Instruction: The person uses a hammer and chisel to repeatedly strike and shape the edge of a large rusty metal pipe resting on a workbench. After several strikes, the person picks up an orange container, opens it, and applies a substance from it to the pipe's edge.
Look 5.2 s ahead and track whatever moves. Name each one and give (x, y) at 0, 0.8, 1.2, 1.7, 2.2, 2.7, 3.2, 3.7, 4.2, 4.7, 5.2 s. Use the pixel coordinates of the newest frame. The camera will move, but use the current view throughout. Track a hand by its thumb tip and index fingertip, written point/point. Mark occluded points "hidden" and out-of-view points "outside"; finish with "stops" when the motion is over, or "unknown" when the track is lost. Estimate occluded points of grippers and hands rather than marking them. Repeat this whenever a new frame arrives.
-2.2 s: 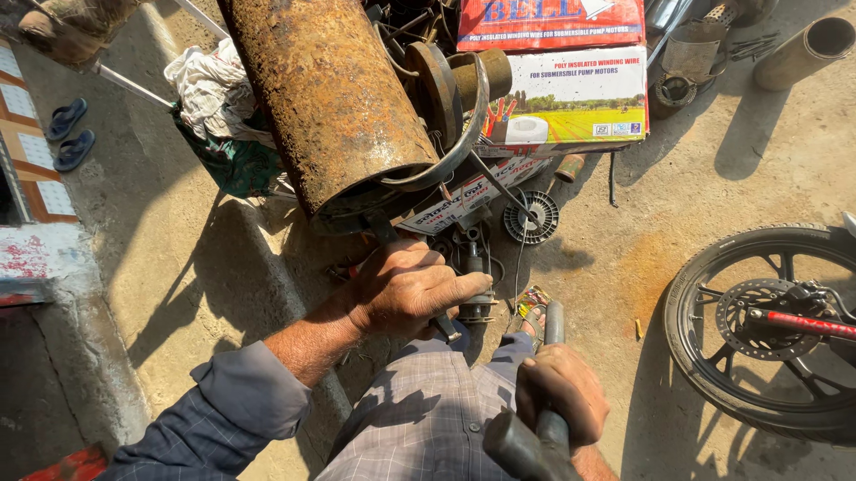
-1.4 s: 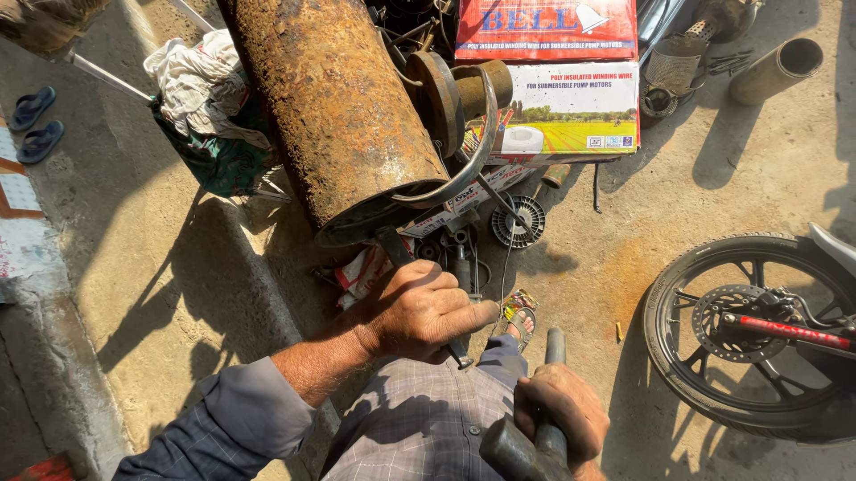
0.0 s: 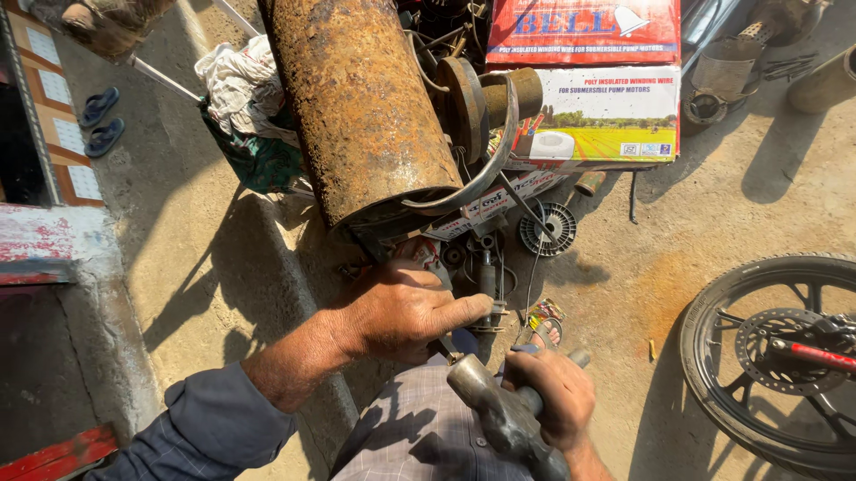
ball-peen hammer: (515, 412) (550, 386) (540, 418) (480, 412) (481, 450) (477, 468) (468, 411) (491, 463) (478, 441) (494, 398) (574, 416)
flat steel chisel: (420, 307) (406, 304) (401, 305) (394, 290) (393, 292) (409, 290) (411, 293) (417, 289) (419, 286) (424, 281) (276, 247)
left hand: (444, 327)/(488, 301) (449, 330)/(473, 311) (435, 331)/(469, 312) (419, 327)/(462, 306) (415, 327)/(460, 309) (428, 327)/(459, 312) (424, 334)/(451, 317) (429, 331)/(455, 311) (451, 329)/(455, 316) (457, 322)/(461, 311) (334, 229)/(289, 198)
right hand: (501, 376)/(509, 357) (503, 388)/(518, 373) (492, 402)/(508, 382) (473, 390)/(488, 374) (463, 401)/(477, 395) (463, 406)/(479, 392) (465, 389)/(479, 381) (466, 394)/(486, 385) (465, 402)/(487, 386) (499, 379)/(508, 367) (544, 387)/(550, 390)

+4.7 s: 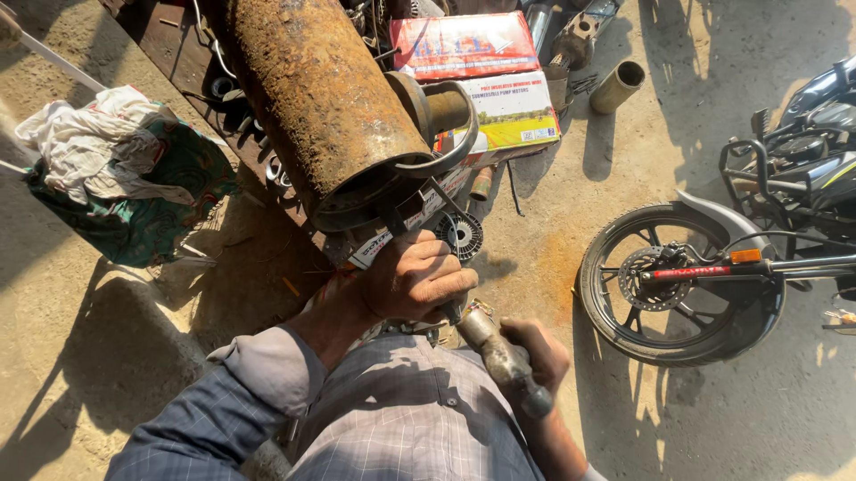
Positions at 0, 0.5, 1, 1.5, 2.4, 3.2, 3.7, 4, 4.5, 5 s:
ball-peen hammer: (506, 358) (559, 362) (555, 324) (575, 311) (566, 394) (555, 408) (535, 346) (533, 355) (560, 402) (600, 372)
flat steel chisel: (421, 265) (277, 255) (292, 250) (295, 240) (441, 308) (423, 272) (431, 264) (433, 261) (437, 258) (376, 306)
left hand: (461, 293)/(467, 279) (331, 228)/(289, 197) (331, 226)/(277, 172) (323, 210)/(296, 159) (489, 325)/(522, 303) (470, 302)/(501, 249) (472, 304)/(501, 250) (486, 284)/(503, 248) (479, 292)/(501, 256) (443, 289)/(440, 277)
right hand: (504, 340)/(509, 325) (527, 348)/(532, 349) (530, 331)/(528, 326) (548, 320)/(545, 313) (518, 385)/(522, 374) (522, 368)/(517, 358) (509, 353)/(512, 352) (508, 350)/(511, 356) (515, 346)/(521, 354) (546, 354)/(548, 348)

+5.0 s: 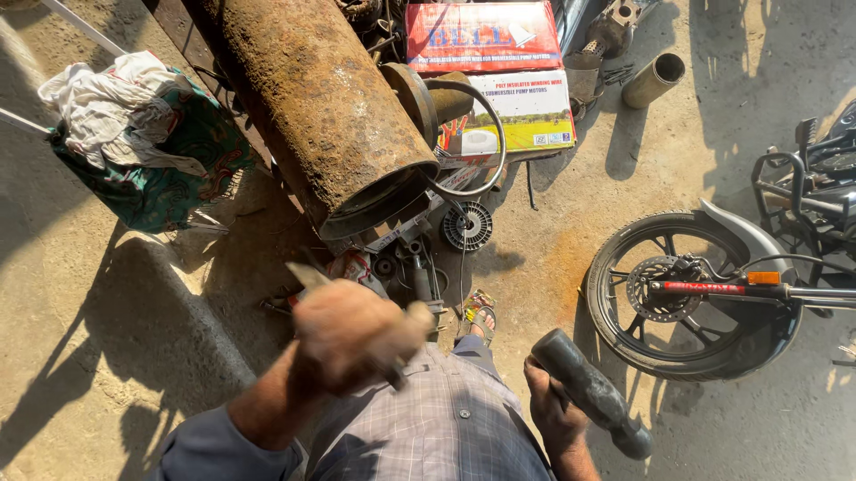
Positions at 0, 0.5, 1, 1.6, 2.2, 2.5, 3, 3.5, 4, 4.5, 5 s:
ball-peen hammer: (582, 393) (587, 359) (576, 406) (558, 432) (509, 379) (501, 359) (520, 431) (525, 431) (491, 386) (508, 426) (498, 419)
flat steel chisel: (348, 325) (245, 226) (372, 301) (410, 271) (403, 268) stops
left hand: (418, 311)/(415, 302) (341, 211)/(355, 146) (451, 308)/(464, 289) (450, 313)/(477, 283) (449, 314)/(469, 283) (438, 311)/(460, 278) (427, 318)/(460, 285) (425, 321)/(454, 291) (431, 314)/(448, 291) (429, 321)/(455, 293) (434, 313)/(457, 286)
right hand: (530, 368)/(533, 362) (541, 357)/(545, 363) (524, 372)/(531, 370) (527, 392)/(532, 380) (488, 368)/(492, 363) (486, 358)/(488, 355) (483, 367)/(490, 369) (492, 380)/(499, 381) (471, 363)/(476, 355) (484, 384)/(488, 376) (466, 377)/(479, 358)

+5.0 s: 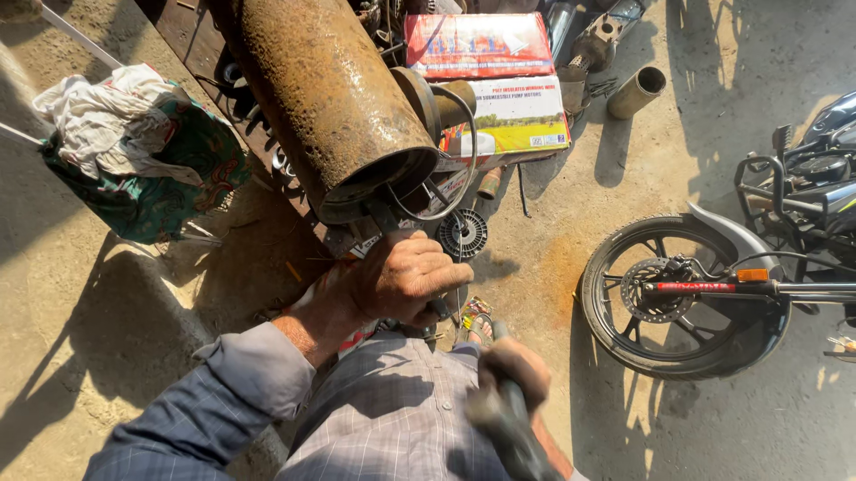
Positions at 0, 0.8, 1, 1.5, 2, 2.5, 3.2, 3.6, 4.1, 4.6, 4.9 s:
ball-peen hammer: (508, 412) (692, 311) (636, 259) (743, 283) (679, 331) (605, 308) (570, 297) (612, 345) (614, 323) (539, 296) (594, 342)
flat steel chisel: (408, 259) (441, 229) (439, 213) (440, 205) (441, 294) (285, 236) (319, 195) (485, 274) (461, 215) stops
large rusty metal pipe: (329, 96) (329, 96) (329, 96) (329, 96) (329, 96) (329, 90) (342, 85) (337, 68) stops
left hand: (442, 306)/(465, 276) (486, 233)/(486, 204) (486, 216)/(481, 186) (488, 199)/(478, 180) (480, 292)/(484, 286) (338, 193)/(291, 140) (367, 183)/(365, 98) (533, 299)/(559, 275) (500, 246)/(517, 221) (491, 241)/(512, 205) (492, 240)/(518, 202)
right hand: (475, 371)/(487, 351) (591, 293)/(612, 269) (610, 274)/(630, 248) (622, 225)/(632, 228) (600, 316)/(613, 296) (581, 344)/(580, 337) (555, 332)/(554, 321) (559, 346)/(566, 336) (581, 314)/(566, 297) (534, 299)/(535, 287) (541, 321)/(549, 302)

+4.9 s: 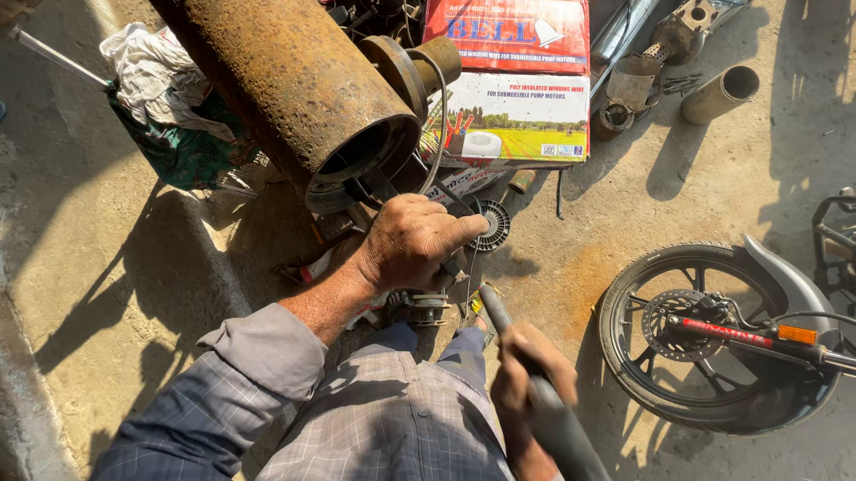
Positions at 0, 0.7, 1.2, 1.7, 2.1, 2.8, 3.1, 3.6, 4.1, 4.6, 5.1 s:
ball-peen hammer: (538, 385) (544, 408) (505, 326) (534, 380) (563, 385) (578, 362) (570, 327) (519, 320) (566, 368) (558, 355) (539, 309)
flat steel chisel: (416, 228) (415, 234) (413, 230) (416, 228) (426, 221) (440, 209) (440, 211) (416, 227) (435, 218) (445, 208) (447, 208)
left hand: (455, 257)/(481, 225) (448, 271)/(479, 231) (458, 265)/(480, 220) (456, 262)/(481, 225) (464, 250)/(485, 223) (475, 237)/(498, 207) (479, 241)/(500, 208) (459, 264)/(478, 229) (473, 246)/(489, 222) (482, 246)/(494, 215) (483, 236)/(498, 217)
right hand: (488, 350)/(504, 332) (511, 350)/(520, 338) (496, 324)/(499, 322) (499, 327)/(503, 322) (523, 322)/(528, 316) (533, 312)/(539, 305) (529, 305)/(533, 301) (511, 315)/(519, 300) (533, 305)/(540, 301) (529, 300)/(531, 293) (520, 291)/(527, 292)

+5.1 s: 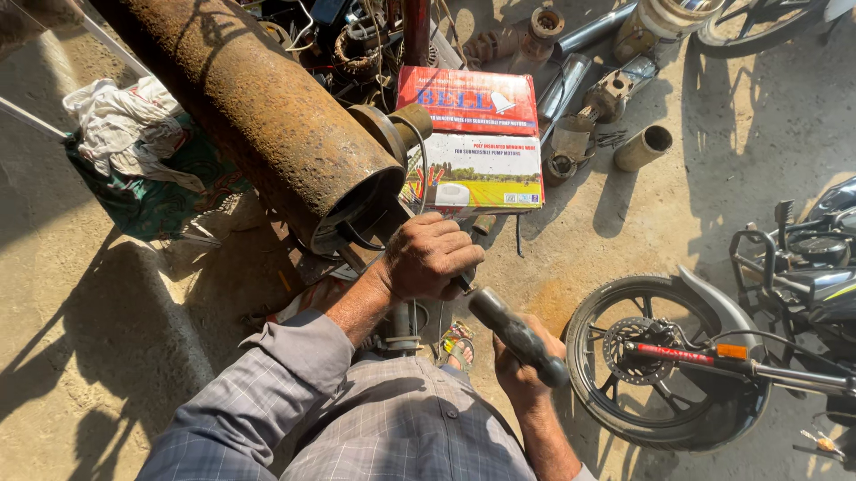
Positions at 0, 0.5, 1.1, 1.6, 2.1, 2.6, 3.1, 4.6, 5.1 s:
ball-peen hammer: (516, 339) (516, 409) (545, 385) (484, 369) (503, 386) (535, 362) (536, 377) (470, 372) (455, 382)
flat steel chisel: (431, 251) (394, 302) (395, 281) (390, 276) (393, 333) (267, 316) (272, 247) (246, 211) (280, 238)
large rusty metal pipe: (259, 107) (259, 107) (259, 107) (259, 107) (259, 107) (259, 107) (286, 134) (264, 116) (255, 115)
left hand: (464, 275)/(477, 258) (437, 335)/(451, 318) (431, 313)/(447, 284) (431, 309)/(443, 281) (438, 358)/(449, 335) (305, 285)/(265, 255) (303, 220)/(299, 165) (337, 229)/(345, 156) (323, 224)/(326, 178)
right hand: (498, 324)/(504, 325) (473, 391)/(486, 381) (508, 351)/(511, 338) (473, 355)/(489, 330) (493, 376)/(495, 362) (510, 375)/(510, 372) (509, 391)/(510, 384) (454, 398)/(456, 388) (443, 406)/(446, 392)

